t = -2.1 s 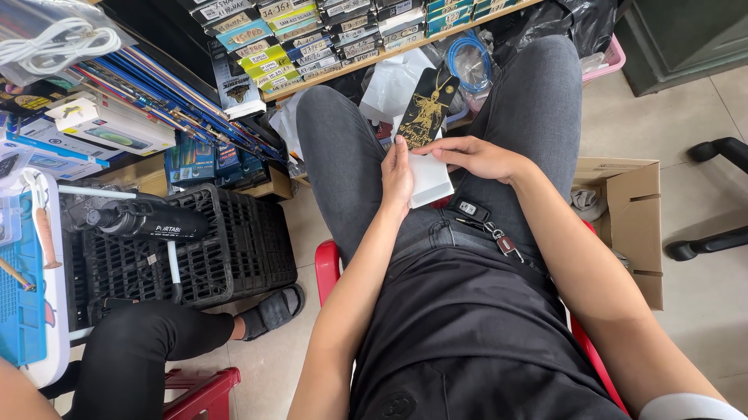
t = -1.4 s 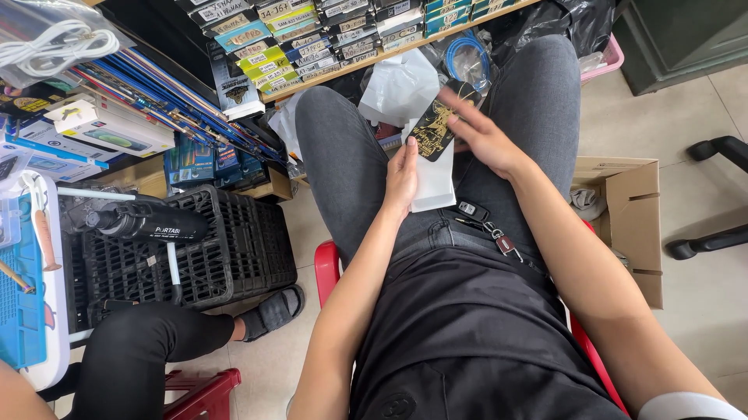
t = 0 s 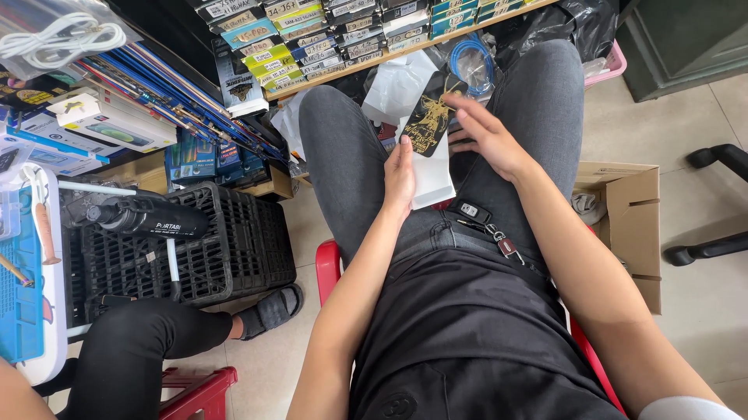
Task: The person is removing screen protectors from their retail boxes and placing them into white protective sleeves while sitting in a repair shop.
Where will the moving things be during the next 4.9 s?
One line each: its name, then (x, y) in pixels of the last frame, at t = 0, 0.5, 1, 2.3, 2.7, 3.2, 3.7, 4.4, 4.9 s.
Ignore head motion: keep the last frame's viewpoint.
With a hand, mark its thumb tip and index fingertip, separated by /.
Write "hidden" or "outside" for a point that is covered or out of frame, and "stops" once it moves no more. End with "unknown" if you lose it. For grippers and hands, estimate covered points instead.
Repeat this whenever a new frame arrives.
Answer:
black screen protector with gold warrior print: (431, 115) (448, 119) (447, 124) (446, 124) (442, 117) (435, 116) (435, 112) (451, 122) (462, 119)
left hand: (408, 132)/(429, 145) (417, 140)/(434, 153) (423, 138)/(440, 148) (422, 135)/(440, 149) (411, 138)/(430, 149) (412, 130)/(431, 140) (407, 132)/(426, 145) (422, 137)/(440, 148) (445, 144)/(449, 150)
right hand: (459, 110)/(444, 96) (431, 153)/(417, 129) (458, 111)/(468, 73) (461, 113)/(470, 76) (436, 147)/(419, 143) (443, 128)/(430, 104) (443, 128)/(425, 132) (454, 120)/(442, 103) (456, 111)/(451, 109)

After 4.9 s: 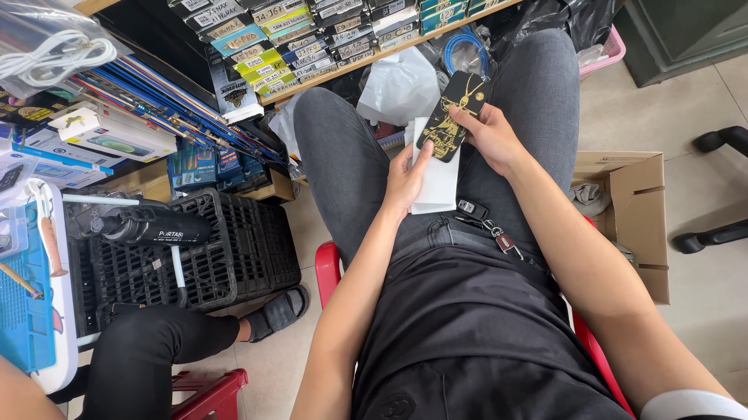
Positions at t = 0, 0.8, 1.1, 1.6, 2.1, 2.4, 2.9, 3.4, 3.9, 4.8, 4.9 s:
black screen protector with gold warrior print: (453, 115) (472, 96) (464, 95) (448, 114) (443, 123) (437, 127) hidden hidden hidden hidden hidden
single white protective sleeve: (438, 180) (440, 179) (441, 177) (440, 180) (440, 181) (438, 178) (448, 163) (635, 137) hidden hidden hidden
stack of white sleeves: hidden (413, 134) (412, 134) (413, 134) (412, 134) (408, 134) (413, 148) (431, 165) stops
left hand: (437, 141)/(442, 147) (430, 143)/(438, 153) (424, 141)/(434, 154) (430, 138)/(440, 156) (427, 141)/(438, 155) (422, 138)/(433, 153) (408, 138)/(425, 141) (412, 139)/(434, 149) (421, 141)/(442, 148) (422, 155)/(430, 135) (426, 153)/(430, 134)
right hand: (448, 108)/(443, 105) (479, 89)/(471, 95) (466, 91)/(461, 96) (447, 114)/(439, 114) (443, 123)/(445, 90) (443, 125)/(437, 113) (455, 129)/(451, 119) (665, 151)/(662, 135) (577, 232)/(585, 225) (617, 159)/(615, 157) (625, 122)/(616, 114)

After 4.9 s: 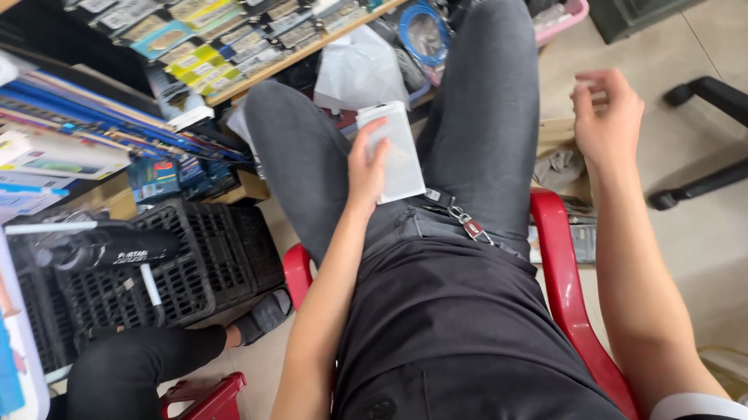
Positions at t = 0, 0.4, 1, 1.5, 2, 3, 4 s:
black screen protector with gold gorilla logo: hidden hidden hidden hidden (419, 98) (419, 93) (403, 101)
left hand: (385, 142)/(387, 121) (394, 136)/(378, 112) (394, 135)/(397, 131) (404, 140)/(405, 136) (408, 143)/(409, 143) (390, 136)/(401, 140) (386, 132)/(397, 137)
right hand: (586, 89)/(576, 81) (414, 81)/(414, 71) (418, 93)/(408, 91) (415, 95)/(415, 107) (427, 78)/(423, 84) (432, 64)/(424, 67) (403, 105)/(389, 72)

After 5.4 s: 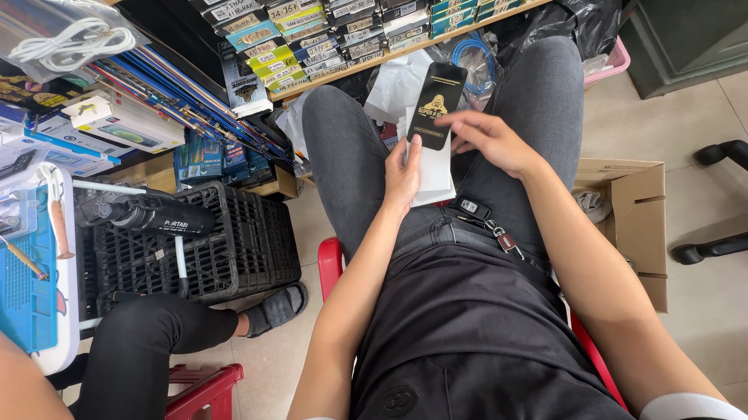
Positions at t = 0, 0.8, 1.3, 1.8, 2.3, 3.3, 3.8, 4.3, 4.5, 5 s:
black screen protector with gold gorilla logo: (436, 106) (454, 120) (455, 115) (446, 112) (439, 108) (452, 118) (455, 118) (452, 117) (449, 116) (442, 111)
left hand: (422, 134)/(433, 139) (438, 139)/(447, 147) (432, 138)/(442, 141) (428, 136)/(438, 145) (423, 133)/(434, 144) (429, 143)/(441, 144) (434, 139)/(445, 147) (430, 140)/(440, 144) (428, 138)/(439, 142) (421, 136)/(434, 142)
right hand: (454, 123)/(437, 119) (461, 113)/(457, 80) (440, 152)/(422, 136) (449, 130)/(436, 105) (452, 126)/(436, 118) (468, 110)/(477, 70) (450, 134)/(438, 110) (441, 148)/(423, 128) (441, 152)/(422, 137) (445, 141)/(431, 142)

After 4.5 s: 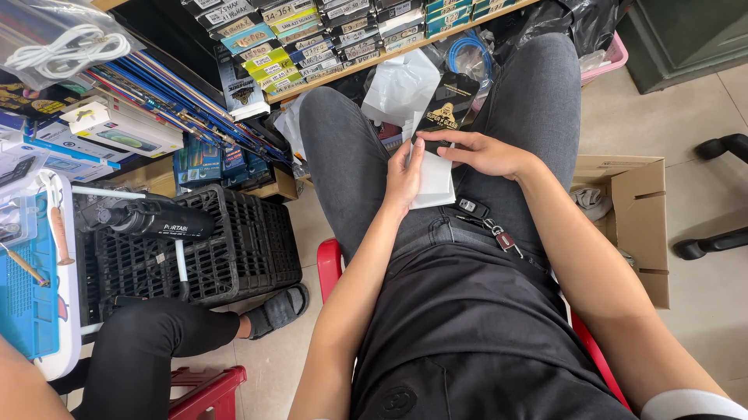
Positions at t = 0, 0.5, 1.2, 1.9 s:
right hand: (437, 150)/(419, 136) (441, 139)/(427, 141) (442, 138)/(422, 121) (459, 112)/(450, 81)

